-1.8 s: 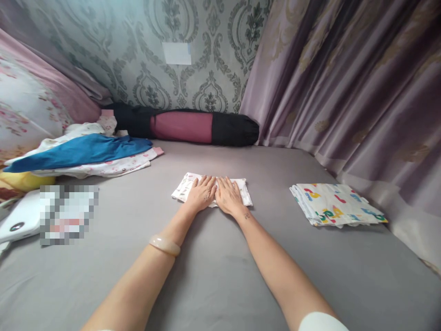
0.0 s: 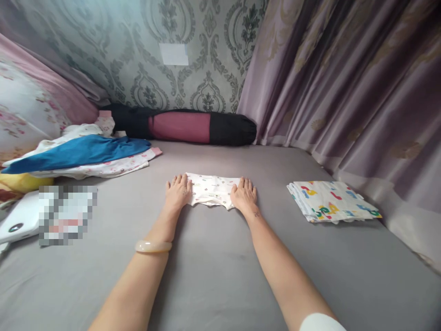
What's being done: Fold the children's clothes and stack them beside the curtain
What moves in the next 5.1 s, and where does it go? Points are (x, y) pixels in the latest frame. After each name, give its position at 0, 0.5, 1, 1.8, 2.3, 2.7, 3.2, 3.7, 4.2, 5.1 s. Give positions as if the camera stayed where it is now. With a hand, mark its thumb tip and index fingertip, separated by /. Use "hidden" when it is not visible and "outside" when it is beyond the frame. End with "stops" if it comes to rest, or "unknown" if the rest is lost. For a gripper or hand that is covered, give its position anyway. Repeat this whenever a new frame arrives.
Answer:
left hand: (190, 182)/(187, 176) (199, 183)/(197, 177) (199, 184)/(198, 180) (209, 189)/(207, 179) (216, 199)/(213, 181) (217, 201)/(212, 179) (188, 182)/(191, 178) (183, 181)/(186, 178) (177, 178)/(181, 176) (171, 176)/(175, 173)

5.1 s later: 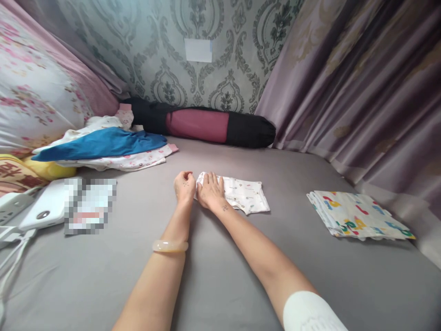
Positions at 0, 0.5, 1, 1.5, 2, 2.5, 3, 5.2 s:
white patterned children's garment: (229, 193) (229, 193) (228, 193) (228, 193) (228, 193) (228, 193) (228, 193) (280, 197)
left hand: (189, 175)/(192, 173) (188, 174)/(191, 172) (210, 186)/(216, 177) (218, 186)/(220, 180) (228, 192)/(226, 182) (225, 189)/(223, 181) (221, 186)/(218, 179) unknown
right hand: (198, 182)/(205, 174) (195, 183)/(201, 174) (218, 186)/(219, 177) (224, 186)/(224, 177) (233, 191)/(234, 181) (241, 190)/(246, 182) (245, 189)/(252, 181) (319, 201)/(321, 204)

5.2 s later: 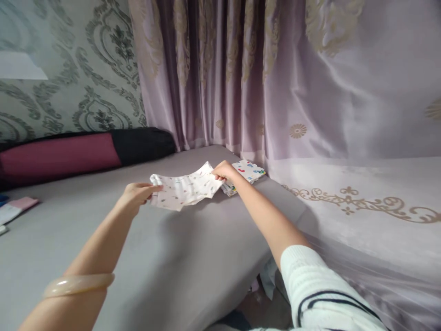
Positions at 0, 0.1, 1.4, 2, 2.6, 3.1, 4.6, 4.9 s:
white patterned children's garment: (186, 188) (194, 186) (237, 174) (236, 175) (236, 176) (227, 175) stops
right hand: (212, 177)/(213, 178) (218, 173)/(218, 175) (253, 163)/(253, 159) (252, 167)/(252, 163) (251, 164)/(252, 165) (244, 163)/(245, 164) (171, 193)/(171, 190) (154, 204)/(155, 198)

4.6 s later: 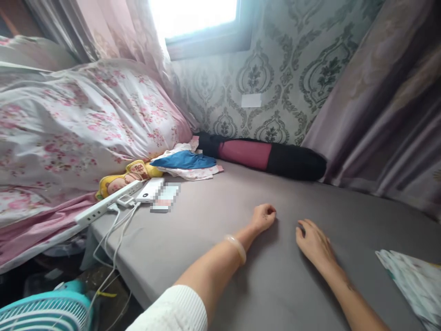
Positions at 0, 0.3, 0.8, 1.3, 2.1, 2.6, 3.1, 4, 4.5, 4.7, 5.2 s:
blue Pepsi T-shirt: (185, 161) (185, 161) (185, 161) (185, 161) (196, 159) (204, 160) (222, 161) (283, 196) (292, 202) (286, 195) (282, 211)
left hand: (274, 214)/(278, 214) (268, 205)/(270, 205) (228, 188)/(231, 186) (174, 162)/(174, 159) (184, 159)/(181, 159) (199, 148)/(200, 151) (221, 149)/(215, 145) (291, 186)/(293, 169) (304, 187)/(305, 187) (290, 173)/(281, 182) (271, 178)/(263, 191)
right hand: (300, 228)/(298, 222) (279, 224)/(280, 217) (275, 225)/(277, 219) (276, 226)/(277, 220) (276, 226)/(277, 220) (276, 226)/(277, 220) (276, 226)/(276, 220) (283, 217)/(277, 213) (291, 211)/(285, 209) (301, 211)/(294, 210) (317, 207)/(311, 206)

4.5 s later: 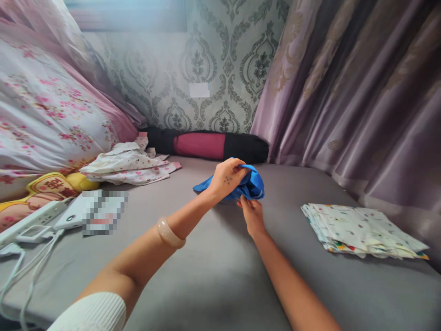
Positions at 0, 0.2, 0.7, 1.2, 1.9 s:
blue Pepsi T-shirt: (241, 185) (235, 180) (234, 194) (233, 200) (231, 202)
left hand: (246, 170)/(247, 169) (234, 159)/(227, 169) (221, 167)/(216, 180) (226, 181)/(219, 178) (215, 200)/(218, 190)
right hand: (241, 193)/(238, 192) (248, 190)/(244, 191) (258, 185)/(255, 184) (251, 187)/(250, 188) (255, 191)/(254, 193)

